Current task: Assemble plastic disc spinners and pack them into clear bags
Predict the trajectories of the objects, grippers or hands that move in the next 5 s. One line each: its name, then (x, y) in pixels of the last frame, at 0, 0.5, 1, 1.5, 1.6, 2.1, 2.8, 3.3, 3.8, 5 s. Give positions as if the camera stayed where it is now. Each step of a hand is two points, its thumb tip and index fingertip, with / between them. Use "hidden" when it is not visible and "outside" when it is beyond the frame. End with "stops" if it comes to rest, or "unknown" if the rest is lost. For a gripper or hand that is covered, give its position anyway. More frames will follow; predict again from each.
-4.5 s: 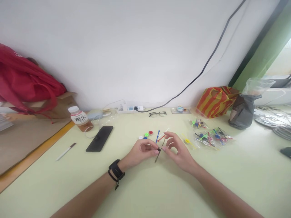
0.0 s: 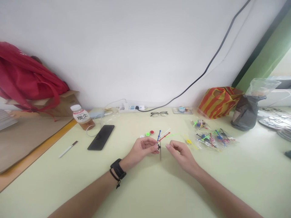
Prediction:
black plastic spinner: (160, 147) (164, 149) (174, 146) (185, 139) stops
blue plastic disc: hidden (146, 138) (146, 138) (146, 139) (146, 139) (150, 147) (161, 156) (160, 148) stops
blue plastic arrow: (159, 136) (159, 136) (159, 136) (159, 136) (159, 136) (159, 136) (152, 140) (152, 141) (154, 142) (158, 146)
left hand: (159, 148)/(158, 145) (161, 151)/(160, 143) (157, 152)/(161, 146) (150, 143)/(152, 142) (149, 142)/(150, 140) (154, 148)/(156, 150) (155, 150)/(157, 148) (151, 145)/(155, 143) (150, 146)/(153, 149) (156, 146)/(160, 147)
right hand: (167, 146)/(175, 155) (165, 149)/(169, 154) (176, 148)/(177, 152) (187, 140)/(187, 143) (187, 138)/(187, 139) (167, 147)/(166, 141) (163, 154)/(160, 152) (164, 152)/(159, 148) (158, 158)/(154, 142) (163, 144)/(162, 146)

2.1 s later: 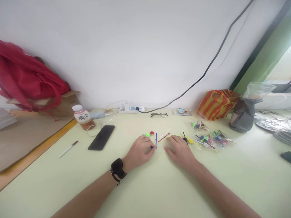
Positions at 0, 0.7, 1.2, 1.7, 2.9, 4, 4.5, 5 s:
blue plastic disc: (151, 147) (161, 156) (161, 148) stops
blue plastic arrow: (156, 140) (153, 141) (152, 141) (155, 142) (159, 146) stops
left hand: (155, 148)/(157, 150) (156, 150)/(158, 148) (151, 145)/(156, 143) (151, 146)/(153, 149) (157, 146)/(161, 147) (156, 145)/(159, 141) (148, 136)/(151, 135) (143, 135)/(145, 134)
right hand: (168, 147)/(167, 142) (164, 154)/(161, 152) (164, 152)/(160, 149) (159, 158)/(154, 143) (164, 144)/(163, 146) (166, 145)/(165, 138) (172, 137)/(179, 149) (165, 149)/(162, 146)

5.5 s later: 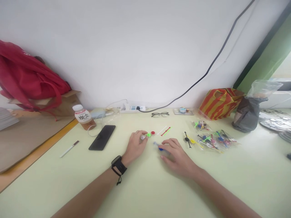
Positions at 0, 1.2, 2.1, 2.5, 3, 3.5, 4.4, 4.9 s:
blue plastic disc: (161, 148) (184, 138) stops
blue plastic arrow: (161, 148) (184, 137) stops
white plastic disc: (143, 137) hidden hidden (153, 146) (162, 147) (163, 148) (163, 148) (156, 144)
white plastic arrow: (162, 130) (162, 130) (162, 130) (160, 143) (163, 144) (163, 142) (168, 138) (158, 141)
left hand: (146, 137)/(148, 135) (157, 151)/(163, 143) (158, 154)/(161, 156) (153, 149)/(155, 149) (158, 152)/(164, 148) (156, 144)/(159, 137) (160, 154)/(165, 148) (161, 148)/(160, 144)
right hand: (164, 157)/(158, 149) (167, 148)/(164, 143) (157, 147)/(154, 135) (164, 144)/(163, 144) (167, 143)/(164, 147) (163, 143)/(161, 142) (168, 136)/(167, 137) (164, 141)/(162, 141)

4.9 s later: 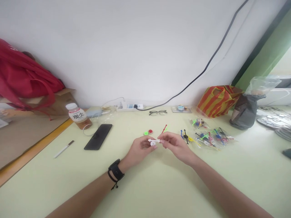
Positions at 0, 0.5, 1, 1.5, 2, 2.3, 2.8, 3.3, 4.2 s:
white plastic disc: (153, 144) (155, 144) (156, 148) (154, 148) (155, 142) (154, 140) (156, 141) (155, 141) (163, 138)
white plastic arrow: (155, 140) (156, 144) (158, 146) (159, 146) (157, 145) (156, 143) (157, 141) (156, 144) (162, 138)
left hand: (158, 147)/(157, 143) (158, 147)/(161, 143) (156, 150)/(159, 147) (156, 151)/(158, 150) (155, 143)/(155, 141) (154, 142)/(154, 139) (157, 145)/(157, 140) (155, 143)/(155, 139) (150, 138)/(148, 129)
right hand: (160, 140)/(159, 140) (159, 145)/(157, 146) (157, 148)/(159, 146) (157, 147)/(159, 144) (163, 140)/(160, 130) (163, 138)/(172, 153) (157, 143)/(158, 143) (161, 143)/(160, 134) (165, 139)/(166, 143)

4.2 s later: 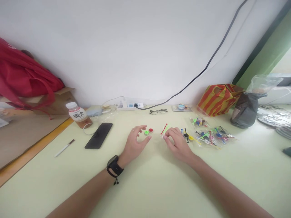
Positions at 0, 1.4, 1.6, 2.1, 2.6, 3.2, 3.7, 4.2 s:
white plastic disc: (164, 137) (179, 133) stops
white plastic arrow: (163, 137) (178, 133) stops
green plastic disc: (146, 133) (151, 140) (151, 140) (155, 143) (155, 143) (155, 145) (156, 140) (155, 139)
green plastic arrow: (167, 129) (159, 140) (161, 135) (153, 144) (155, 144) (158, 144) (157, 144) (157, 140)
left hand: (150, 137)/(148, 128) (154, 144)/(156, 136) (154, 143)/(154, 140) (159, 148)/(161, 142) (157, 147)/(159, 143) (157, 149)/(159, 146) (156, 144)/(155, 139) (155, 143)/(154, 139)
right hand: (166, 137)/(167, 141) (166, 140)/(162, 141) (165, 135)/(164, 136) (159, 143)/(157, 142) (160, 145)/(159, 143) (160, 144)/(159, 142) (166, 136)/(161, 130) (165, 136)/(170, 148)

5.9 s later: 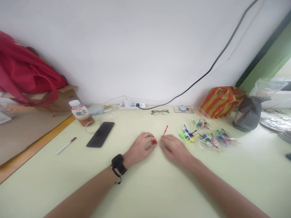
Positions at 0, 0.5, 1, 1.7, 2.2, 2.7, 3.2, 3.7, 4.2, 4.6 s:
red plastic disc: (155, 142) (150, 137) (154, 137) (157, 143) (160, 148) (156, 146) (160, 146) (158, 140) stops
red plastic arrow: (165, 131) (163, 146) (158, 144) (158, 145) (157, 150) (159, 146) (161, 149) (160, 141) stops
left hand: (156, 145)/(158, 142) (153, 140)/(152, 136) (158, 147)/(157, 136) (160, 148)/(162, 143) (159, 151)/(166, 147) (158, 149)/(160, 147) (161, 148)/(161, 147) (157, 142)/(157, 139) stops
right hand: (163, 146)/(159, 143) (166, 146)/(163, 147) (162, 145)/(163, 149) (163, 142)/(162, 142) (162, 144)/(162, 144) (161, 144)/(161, 142) (165, 138)/(165, 131) (165, 143)/(167, 125) (162, 143)/(164, 143) (165, 142)/(164, 130)

